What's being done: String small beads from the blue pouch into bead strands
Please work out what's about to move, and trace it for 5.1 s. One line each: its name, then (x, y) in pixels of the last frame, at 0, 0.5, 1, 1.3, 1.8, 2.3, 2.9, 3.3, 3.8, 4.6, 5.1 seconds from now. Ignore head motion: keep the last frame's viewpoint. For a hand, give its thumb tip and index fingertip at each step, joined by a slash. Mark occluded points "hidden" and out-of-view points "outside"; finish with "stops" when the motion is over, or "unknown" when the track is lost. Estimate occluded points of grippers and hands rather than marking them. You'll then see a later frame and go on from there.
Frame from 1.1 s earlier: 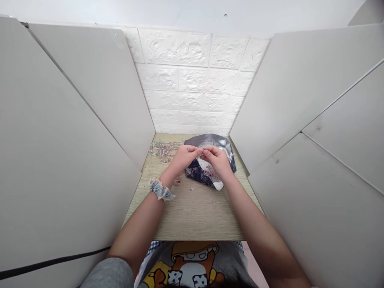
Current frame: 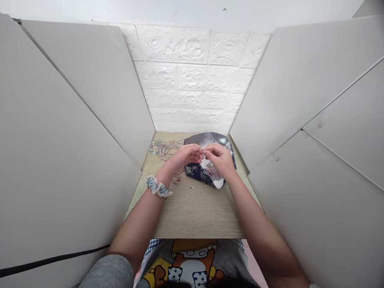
right hand: (205, 152)/(202, 153) (213, 157)/(210, 160) (212, 161)/(211, 165) (208, 150)/(206, 150) (208, 149)/(207, 149) (208, 150)/(206, 149) (207, 150)/(206, 150) (207, 150)/(206, 150) (207, 150)/(206, 150) (208, 149)/(206, 149) (206, 152)/(204, 152)

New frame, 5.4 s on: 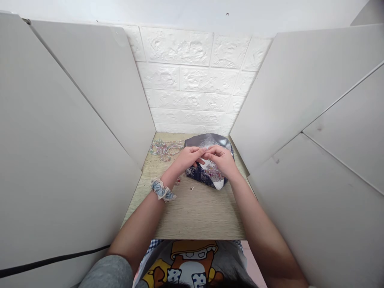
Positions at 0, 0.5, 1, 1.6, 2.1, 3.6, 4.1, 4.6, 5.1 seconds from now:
right hand: (205, 155)/(206, 157) (208, 159)/(206, 159) (206, 157)/(204, 159) (210, 148)/(209, 148) (209, 149)/(209, 149) (207, 153)/(209, 154) (207, 154)/(208, 155) (209, 164)/(207, 166) (206, 168)/(205, 170)

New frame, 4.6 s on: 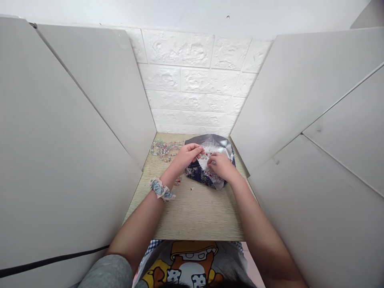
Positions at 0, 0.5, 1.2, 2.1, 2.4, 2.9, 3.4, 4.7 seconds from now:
left hand: (203, 148)/(204, 153) (203, 148)/(203, 153) (203, 149)/(203, 154) (206, 153)/(205, 160) (207, 153)/(205, 160) (206, 154)/(206, 160) (206, 154)/(202, 161) (206, 153)/(202, 160)
right hand: (208, 164)/(207, 166) (206, 169)/(205, 171) (206, 168)/(204, 170) (211, 147)/(210, 150) (213, 145)/(210, 150) (213, 145)/(210, 152) (210, 147)/(208, 152) (209, 147)/(207, 152)

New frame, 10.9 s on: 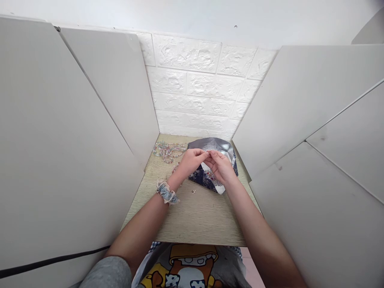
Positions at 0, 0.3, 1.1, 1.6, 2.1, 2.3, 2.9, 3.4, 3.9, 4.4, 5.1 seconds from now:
thin thread strung with small beads: (208, 154) (208, 155) (210, 156) (208, 153) (200, 151) (200, 152) (195, 148) (207, 152) (206, 154) (199, 150) (208, 154)
left hand: (211, 153)/(209, 160) (212, 153)/(210, 162) (213, 155)/(211, 163) (201, 157)/(199, 161) (190, 150)/(192, 157) (189, 157)/(193, 157) (190, 151)/(195, 146) (208, 152)/(213, 150) (206, 152)/(205, 158) (196, 149)/(198, 153) (211, 154)/(211, 159)
right hand: (212, 151)/(210, 153) (211, 152)/(208, 154) (213, 152)/(211, 157) (240, 146)/(238, 148) (243, 145)/(238, 147) (239, 145)/(234, 146) (225, 148)/(223, 152) (210, 154)/(208, 157) (212, 158)/(209, 161) (209, 169)/(207, 173) (214, 153)/(213, 153)

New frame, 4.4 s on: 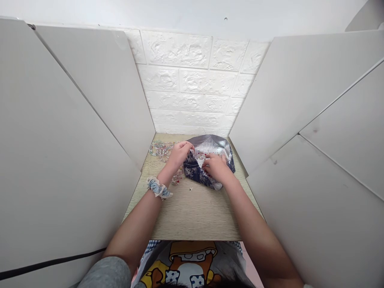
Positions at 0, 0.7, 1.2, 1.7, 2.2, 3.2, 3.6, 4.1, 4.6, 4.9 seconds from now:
thin thread strung with small beads: (194, 148) (203, 151) (204, 152) (203, 152) (204, 153) (203, 150) (194, 143) (197, 148) (201, 152) (201, 152)
left hand: (191, 147)/(193, 151) (205, 152)/(206, 156) (205, 153)/(205, 159) (204, 153)/(204, 159) (205, 153)/(204, 160) (203, 149)/(203, 155) (194, 141)/(197, 144) (198, 147)/(198, 151) (203, 151)/(203, 156) (204, 152)/(204, 156)
right hand: (206, 166)/(204, 170) (210, 150)/(209, 150) (209, 150)/(207, 150) (208, 151)/(207, 151) (206, 153)/(206, 152) (209, 152)/(205, 153) (204, 157)/(202, 156) (201, 157)/(199, 159) (205, 150)/(205, 150) (205, 150)/(204, 150)

